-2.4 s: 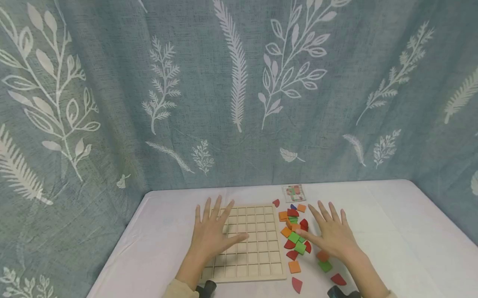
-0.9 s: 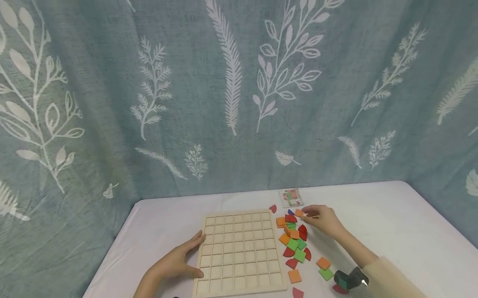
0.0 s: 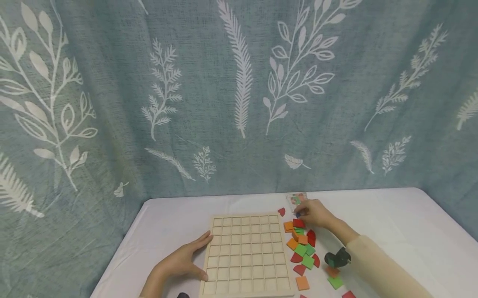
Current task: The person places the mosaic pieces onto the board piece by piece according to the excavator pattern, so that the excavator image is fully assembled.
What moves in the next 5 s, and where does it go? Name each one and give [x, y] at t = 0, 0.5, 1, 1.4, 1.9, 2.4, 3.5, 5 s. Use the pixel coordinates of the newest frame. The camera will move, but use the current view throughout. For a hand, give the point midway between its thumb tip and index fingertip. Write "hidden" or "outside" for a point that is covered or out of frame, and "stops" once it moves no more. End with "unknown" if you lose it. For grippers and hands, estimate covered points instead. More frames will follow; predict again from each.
blue semicircle tile: [298, 214] [293, 209] [249, 218] [237, 218] stops
red quarter-circle tile: [299, 223] [299, 223] [299, 223] [299, 223] [299, 223] [299, 223] hidden [283, 217]
right hand: [285, 213] [279, 208] [236, 216] [225, 219] [228, 217] [229, 217] [274, 207] [270, 216]

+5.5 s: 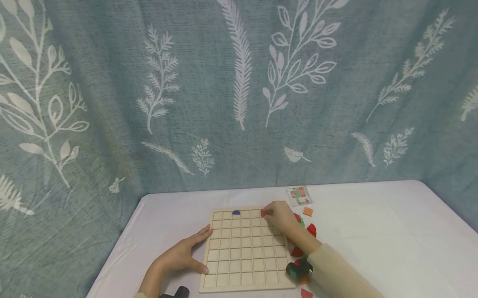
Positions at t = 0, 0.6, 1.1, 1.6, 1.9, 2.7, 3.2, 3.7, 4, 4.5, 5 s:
red quarter-circle tile: [311, 228] [311, 228] [311, 228] [311, 228] [311, 228] [317, 224] [323, 227] [324, 228] [326, 229] [320, 217] [272, 210]
right hand: [254, 211] [253, 210] [255, 207] [287, 209] [295, 220] [298, 225] [313, 223] [311, 226] [311, 227] [306, 216] [261, 209]

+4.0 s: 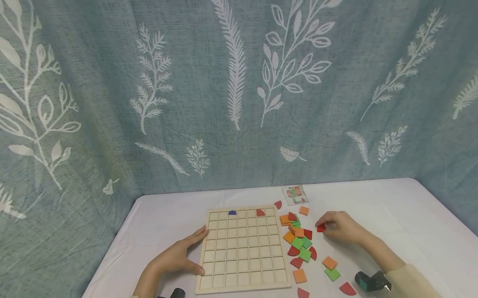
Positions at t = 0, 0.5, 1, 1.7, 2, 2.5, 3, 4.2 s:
red quarter-circle tile: [321, 228] [316, 216] [268, 210] [249, 214] stops
right hand: [307, 226] [302, 216] [257, 209] [239, 212] [241, 213] [244, 210] [282, 203] [286, 206]

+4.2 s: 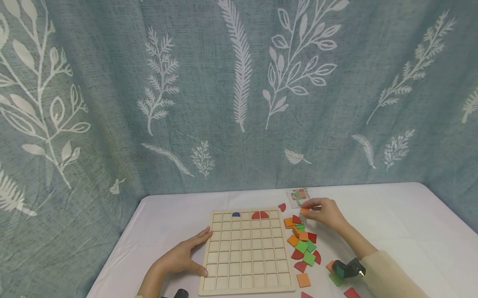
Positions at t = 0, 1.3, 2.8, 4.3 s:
orange square tile: [305, 211] [252, 219] [243, 212] [245, 214]
right hand: [290, 208] [239, 217] [229, 212] [295, 225]

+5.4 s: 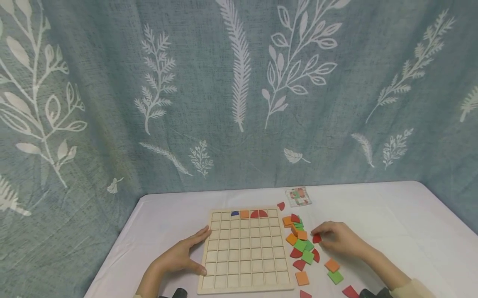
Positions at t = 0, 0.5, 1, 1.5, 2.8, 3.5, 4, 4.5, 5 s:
red quarter-circle tile: [317, 238] [314, 231] [286, 220] [242, 224] [225, 226] stops
right hand: [303, 235] [302, 229] [274, 220] [233, 222] [216, 223] [216, 219] [264, 211] [289, 227] [290, 230]

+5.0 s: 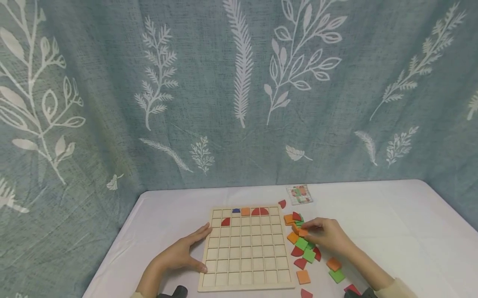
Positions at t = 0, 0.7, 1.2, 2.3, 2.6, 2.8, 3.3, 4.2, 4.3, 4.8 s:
orange square tile: [303, 233] [286, 226] [245, 228] [225, 231] stops
right hand: [291, 229] [273, 223] [236, 227] [215, 231] [215, 230] [218, 229] [263, 225] [287, 261] stops

